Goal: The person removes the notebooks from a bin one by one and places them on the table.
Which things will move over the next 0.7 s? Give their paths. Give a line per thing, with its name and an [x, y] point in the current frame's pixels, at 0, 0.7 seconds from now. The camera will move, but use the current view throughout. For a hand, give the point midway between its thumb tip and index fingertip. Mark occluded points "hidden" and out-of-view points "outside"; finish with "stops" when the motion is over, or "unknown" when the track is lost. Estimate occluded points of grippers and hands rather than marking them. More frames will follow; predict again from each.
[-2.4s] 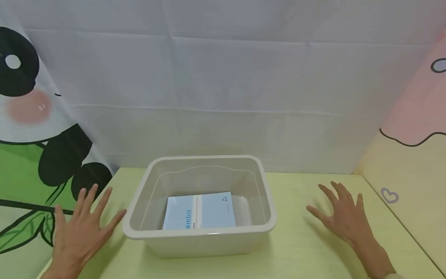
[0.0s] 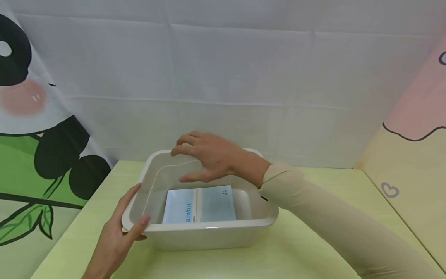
right hand: [171, 168] [161, 201]

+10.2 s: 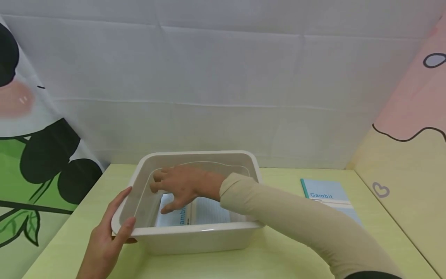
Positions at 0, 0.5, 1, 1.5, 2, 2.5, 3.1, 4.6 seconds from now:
light blue Gambit notebook: [194, 212] [194, 212] [194, 212] [193, 212] [194, 211] [197, 205] [196, 198] [238, 140]
right hand: [154, 201] [157, 216] [162, 223] [167, 223] [167, 224] [161, 216] [154, 196] [206, 103]

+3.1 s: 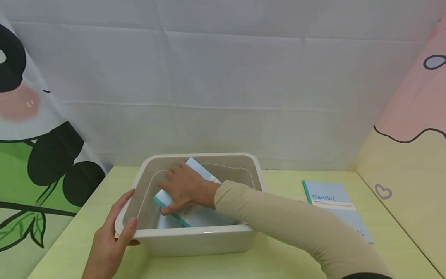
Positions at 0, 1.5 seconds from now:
light blue Gambit notebook: [198, 199] [240, 141]
right hand: [157, 198] [208, 105]

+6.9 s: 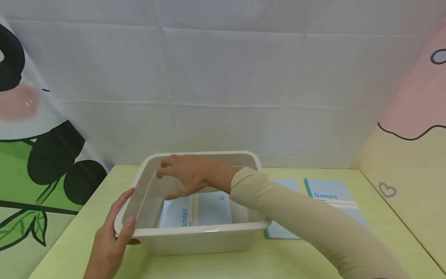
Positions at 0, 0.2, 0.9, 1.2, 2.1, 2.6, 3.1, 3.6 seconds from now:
light blue Gambit notebook: [196, 212] [196, 212] [196, 212] [196, 212] [196, 212] [198, 208] [198, 200] [201, 183]
right hand: [157, 188] [158, 195] [163, 218] [166, 224] [169, 225] [168, 218] [159, 200] [162, 166]

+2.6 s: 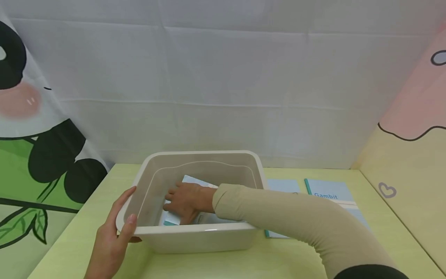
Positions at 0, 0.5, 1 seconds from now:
light blue Gambit notebook: [199, 207] [198, 199] [201, 182]
right hand: [169, 217] [160, 199] [163, 165]

